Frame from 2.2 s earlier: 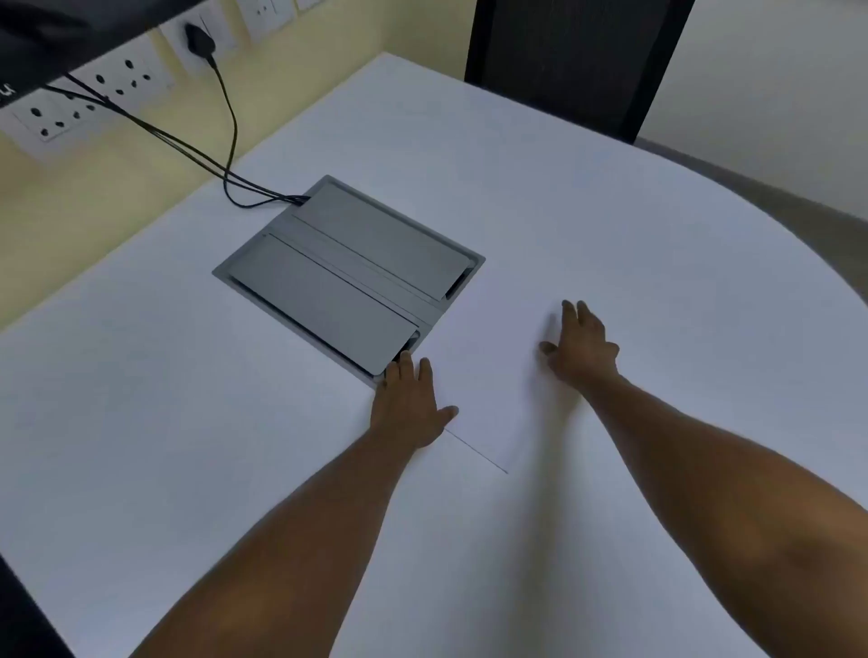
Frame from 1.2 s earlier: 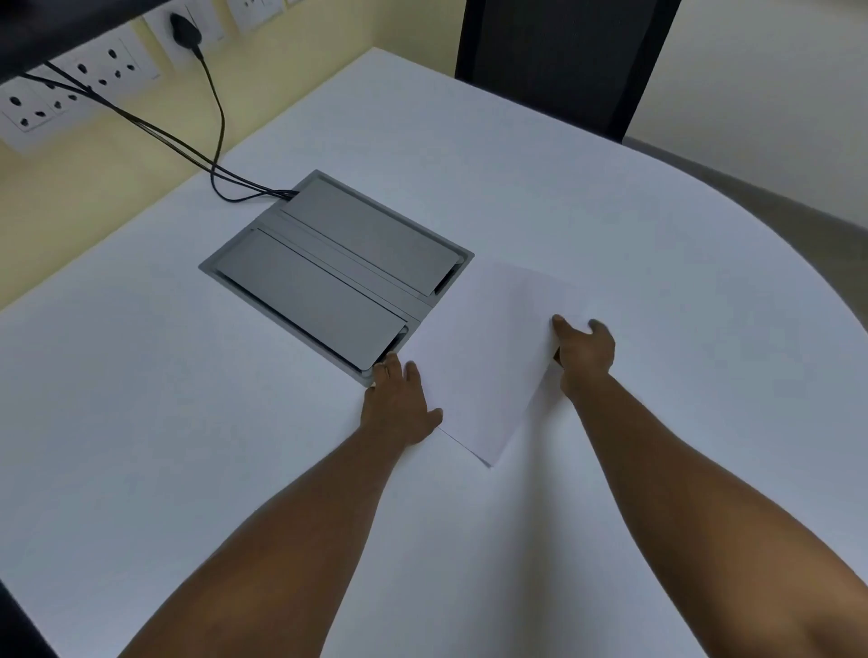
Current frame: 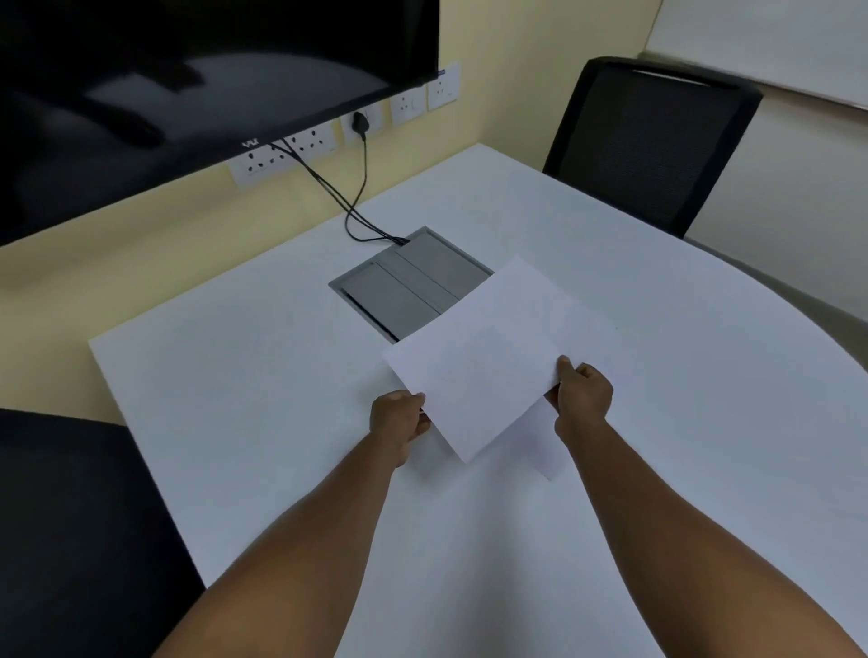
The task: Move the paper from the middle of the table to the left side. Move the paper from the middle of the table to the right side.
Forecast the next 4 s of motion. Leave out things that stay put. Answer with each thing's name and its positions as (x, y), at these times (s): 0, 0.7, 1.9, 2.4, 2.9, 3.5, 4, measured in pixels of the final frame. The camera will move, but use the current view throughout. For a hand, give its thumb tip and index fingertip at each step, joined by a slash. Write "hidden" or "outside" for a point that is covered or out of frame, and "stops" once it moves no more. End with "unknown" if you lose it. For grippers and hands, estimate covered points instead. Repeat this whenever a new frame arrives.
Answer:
white paper sheet: (495, 354) (334, 418) (321, 461) (318, 461) (269, 450) stops
left hand: (424, 398)/(424, 400) (239, 448)/(244, 452) (218, 488)/(213, 491) (213, 480)/(214, 492) (330, 396)/(332, 402) (496, 392)/(493, 383) (526, 417)/(502, 376)
right hand: (562, 361)/(574, 386) (402, 413)/(410, 426) (376, 445)/(375, 467) (378, 442)/(382, 463) (419, 385)/(435, 403) (543, 360)/(549, 344) (594, 374)/(603, 354)

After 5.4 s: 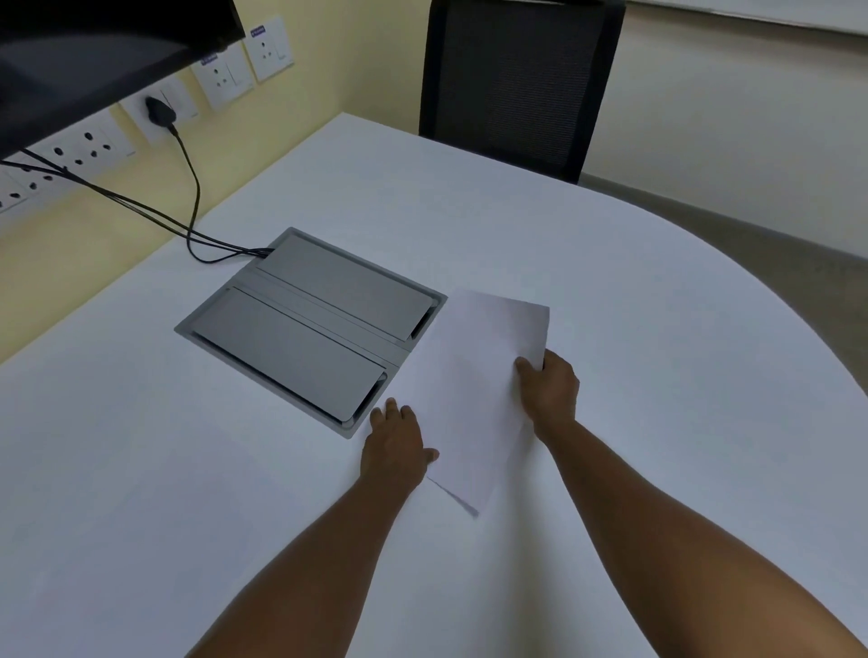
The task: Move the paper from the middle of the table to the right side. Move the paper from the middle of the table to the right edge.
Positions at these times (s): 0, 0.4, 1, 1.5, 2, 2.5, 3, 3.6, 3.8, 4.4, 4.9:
white paper sheet: (469, 391) (508, 373) (619, 448) (716, 512) (732, 565) (730, 584) (713, 565) stops
left hand: (435, 446)/(401, 402) (444, 423)/(396, 407) (525, 466)/(524, 479) (606, 476)/(604, 493) (619, 504)/(613, 514) (623, 530)/(611, 503) (582, 506)/(572, 486) (524, 448)/(513, 431) (533, 459)/(518, 434) outside unknown
right hand: (524, 359)/(519, 365) (575, 361)/(572, 362) (727, 457)/(725, 453) (853, 632)/(831, 653) outside outside (837, 657)/(830, 635) (718, 496)/(707, 477) (739, 491)/(726, 465) outside unknown

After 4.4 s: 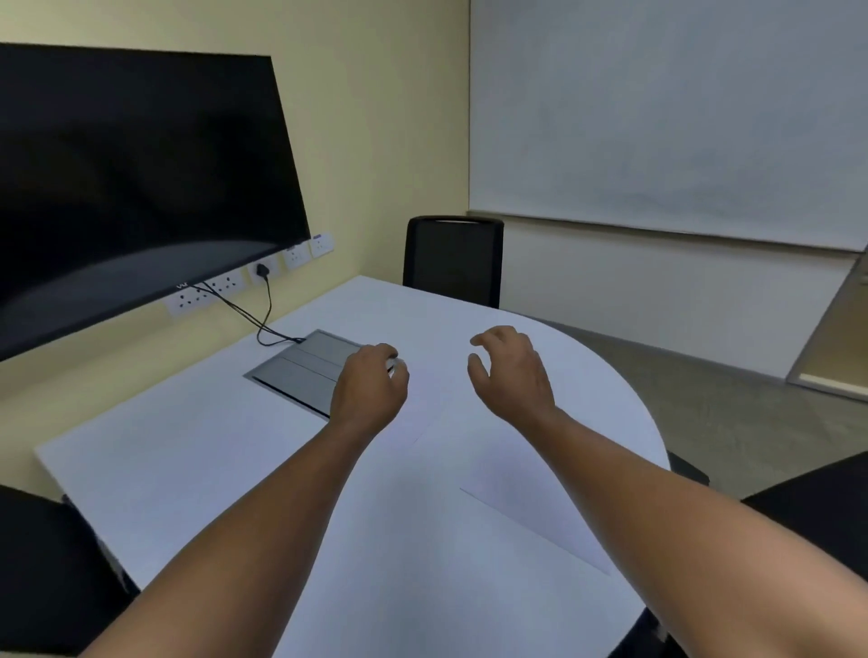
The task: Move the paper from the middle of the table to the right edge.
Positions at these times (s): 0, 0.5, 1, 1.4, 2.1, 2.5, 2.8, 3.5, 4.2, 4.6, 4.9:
left hand: (397, 361)/(393, 353) (511, 324)/(485, 310) (648, 303)/(603, 274) (790, 329)/(698, 295) outside/(804, 220) (816, 237)/(763, 219) (741, 230)/(698, 214) (640, 246)/(609, 239) (625, 237)/(601, 235) (561, 257)/(539, 257) (519, 277)/(498, 278)
right hand: (476, 356)/(477, 341) (588, 316)/(576, 300) (696, 303)/(673, 269) (856, 320)/(816, 265) outside outside/(857, 189) (807, 220)/(785, 191) (682, 222)/(664, 202) (643, 217)/(624, 202) (580, 233)/(561, 220) (534, 251)/(515, 240)

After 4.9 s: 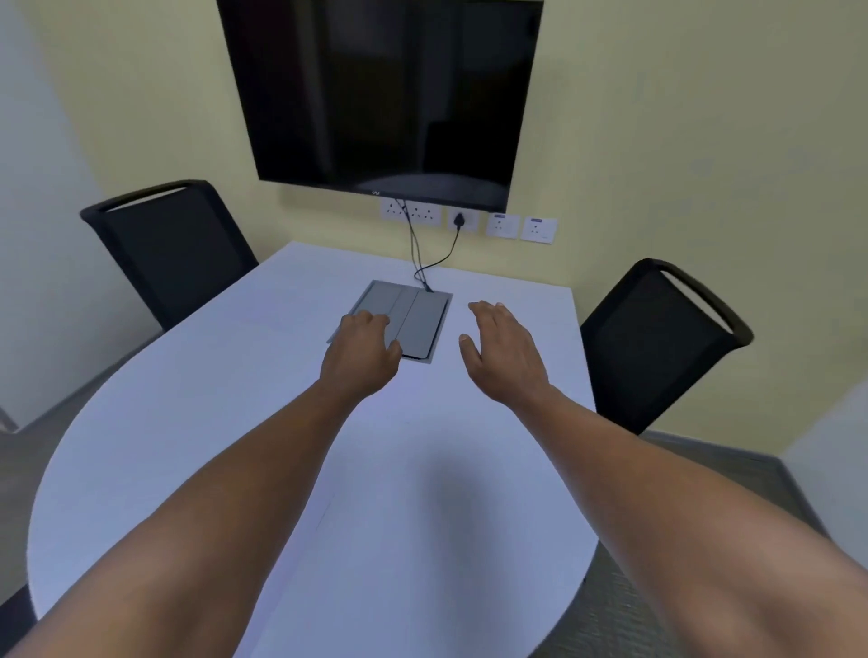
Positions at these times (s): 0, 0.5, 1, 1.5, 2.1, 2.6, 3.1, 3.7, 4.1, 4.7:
white paper sheet: (373, 388) (373, 388) (373, 388) (373, 388) (373, 388) (373, 383) (407, 353) (492, 336) (514, 345) (518, 357)
left hand: (393, 340)/(381, 320) (364, 354)/(349, 336) (383, 375)/(369, 352) (394, 402)/(364, 387) (393, 415)/(365, 397) (394, 412)/(363, 400) (381, 376)/(382, 389) (443, 342)/(444, 346) (471, 343)/(472, 345) (478, 357)/(481, 359)
right hand: (468, 337)/(476, 307) (438, 343)/(440, 318) (426, 359)/(428, 338) (418, 377)/(420, 358) (414, 388)/(418, 369) (414, 393)/(417, 394) (460, 365)/(456, 367) (542, 354)/(536, 353) (565, 363)/(560, 366) (566, 367)/(568, 363)

